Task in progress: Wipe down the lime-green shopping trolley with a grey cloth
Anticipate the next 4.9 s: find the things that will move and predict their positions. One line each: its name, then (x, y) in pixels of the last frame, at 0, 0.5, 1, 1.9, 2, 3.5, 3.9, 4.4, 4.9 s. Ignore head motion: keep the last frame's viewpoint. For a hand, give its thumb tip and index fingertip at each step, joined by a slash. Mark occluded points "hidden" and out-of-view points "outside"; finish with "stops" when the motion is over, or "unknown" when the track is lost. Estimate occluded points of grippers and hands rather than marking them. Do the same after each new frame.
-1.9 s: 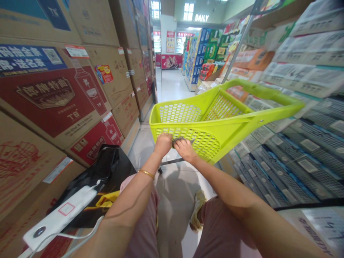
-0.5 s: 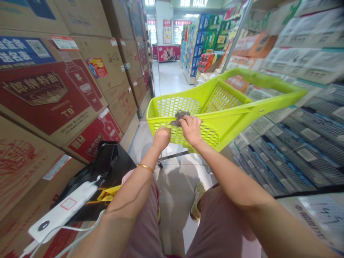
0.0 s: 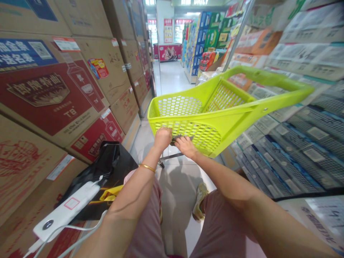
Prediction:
grey cloth: (180, 139) (180, 121) (179, 133) (179, 135) (177, 128) (179, 134) (180, 126) (182, 122) (185, 138)
left hand: (170, 132)/(170, 134) (170, 132)/(170, 133) (170, 132)/(170, 134) (170, 132)/(170, 133) (170, 132)/(170, 134) (170, 131)/(170, 134) (172, 132)/(171, 134) (178, 134)/(178, 133) (176, 132)/(176, 133)
right hand: (175, 145)/(175, 146) (180, 127)/(177, 124) (176, 139)/(175, 139) (176, 140)/(175, 139) (178, 131)/(175, 129) (175, 140)/(175, 140) (181, 131)/(178, 129) (183, 130)/(180, 127) (182, 143)/(182, 144)

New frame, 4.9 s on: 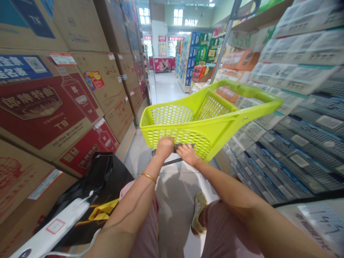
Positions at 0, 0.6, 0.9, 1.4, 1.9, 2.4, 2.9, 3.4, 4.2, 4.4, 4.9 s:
lime-green shopping trolley: (197, 123) (196, 123) (195, 122) (193, 122) (194, 122) (193, 122) (192, 121) (192, 121) (191, 120) (190, 120) (187, 120)
grey cloth: (180, 147) (179, 132) (181, 147) (184, 121) (181, 147) (180, 131) (180, 145) (188, 125) (187, 141) (185, 145) (181, 126)
left hand: (171, 141)/(172, 142) (172, 141)/(171, 144) (172, 140)/(171, 143) (172, 141)/(171, 144) (172, 141)/(172, 144) (171, 142)/(171, 144) (172, 140)/(171, 144) (182, 142)/(181, 144) (179, 142)/(180, 143) (179, 141)/(178, 143) (175, 140)/(174, 142)
right hand: (178, 152)/(177, 153) (179, 140)/(176, 137) (179, 152)/(179, 153) (184, 129)/(180, 127) (178, 153)/(178, 153) (179, 138)/(175, 135) (177, 151)/(176, 151) (188, 131)/(185, 128) (184, 148)/(182, 147) (182, 151)/(181, 152) (183, 131)/(179, 127)

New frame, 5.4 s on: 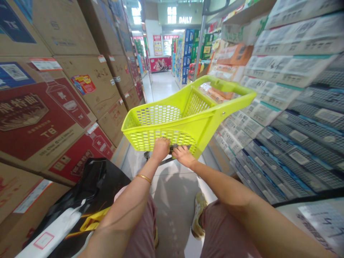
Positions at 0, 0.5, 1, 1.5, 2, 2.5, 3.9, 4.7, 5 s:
grey cloth: (176, 148) (173, 131) (176, 148) (174, 131) (177, 149) (175, 127) (182, 135) (182, 135) (184, 147)
left hand: (169, 142)/(169, 144) (169, 143)/(169, 145) (169, 142)/(168, 144) (169, 142)/(168, 144) (169, 142)/(169, 144) (169, 142)/(169, 144) (176, 142)/(176, 142) stops
right hand: (174, 154)/(174, 155) (175, 136)/(172, 133) (173, 155)/(173, 156) (177, 136)/(172, 133) (174, 155)/(174, 156) (178, 132)/(174, 128) (183, 142)/(180, 140) (182, 139)/(179, 136) (181, 154)/(181, 154)

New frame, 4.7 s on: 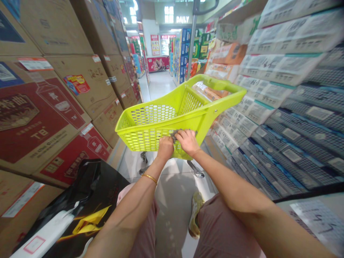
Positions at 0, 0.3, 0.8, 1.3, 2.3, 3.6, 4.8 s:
grey cloth: (177, 135) (180, 147) (180, 127) (180, 140) (185, 128) (187, 113) (184, 116)
left hand: (170, 143)/(172, 143) (171, 143)/(172, 142) (171, 143)/(172, 142) (171, 142)/(171, 142) (179, 116)/(177, 121) (178, 118)/(177, 123) (180, 122)/(181, 121)
right hand: (177, 139)/(174, 136) (177, 154)/(176, 154) (182, 132)/(178, 128) (178, 147)/(176, 145) (184, 135)/(181, 133) (189, 121)/(185, 118) (187, 118)/(185, 118)

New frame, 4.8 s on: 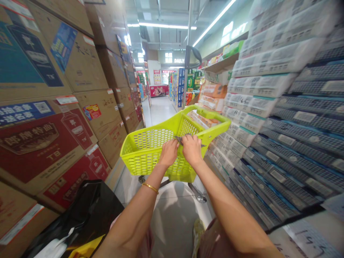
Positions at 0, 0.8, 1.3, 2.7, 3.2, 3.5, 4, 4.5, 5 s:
grey cloth: (182, 140) (176, 140) (190, 138) (181, 142) (170, 146) (171, 146) (157, 151) (174, 145) (154, 150)
left hand: (178, 145)/(179, 144) (165, 148)/(165, 152) (165, 148)/(165, 152) (165, 148)/(166, 151) (165, 150)/(165, 152) (151, 149)/(151, 152) (149, 150)/(150, 155) stops
right hand: (184, 142)/(182, 142) (174, 147)/(173, 145) (190, 140)/(188, 138) (183, 143)/(181, 142) (169, 147)/(169, 148) (173, 147)/(171, 147) (159, 151)/(158, 151) (175, 146)/(174, 146) (154, 152)/(153, 152)

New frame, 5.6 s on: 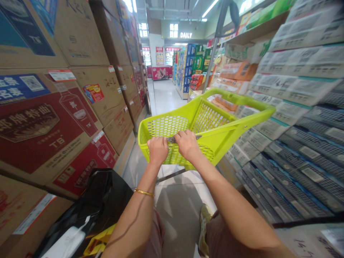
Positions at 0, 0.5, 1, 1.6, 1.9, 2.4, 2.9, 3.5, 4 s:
grey cloth: (174, 139) (187, 137) (170, 141) (177, 143) (172, 144) (180, 141) (168, 146) (170, 146) (176, 148)
left hand: (165, 139)/(165, 145) (165, 139)/(165, 145) (165, 140)/(165, 145) (160, 142)/(159, 150) (161, 143)/(161, 149) (164, 142)/(163, 150) (164, 143)/(165, 149) (167, 144)/(166, 149) (163, 145)/(161, 153)
right hand: (178, 140)/(176, 141) (189, 139)/(185, 137) (171, 142)/(170, 141) (179, 145)/(178, 144) (173, 145)/(173, 145) (182, 143)/(180, 141) (170, 146)/(168, 146) (175, 146)/(172, 146) (177, 149)/(175, 148)

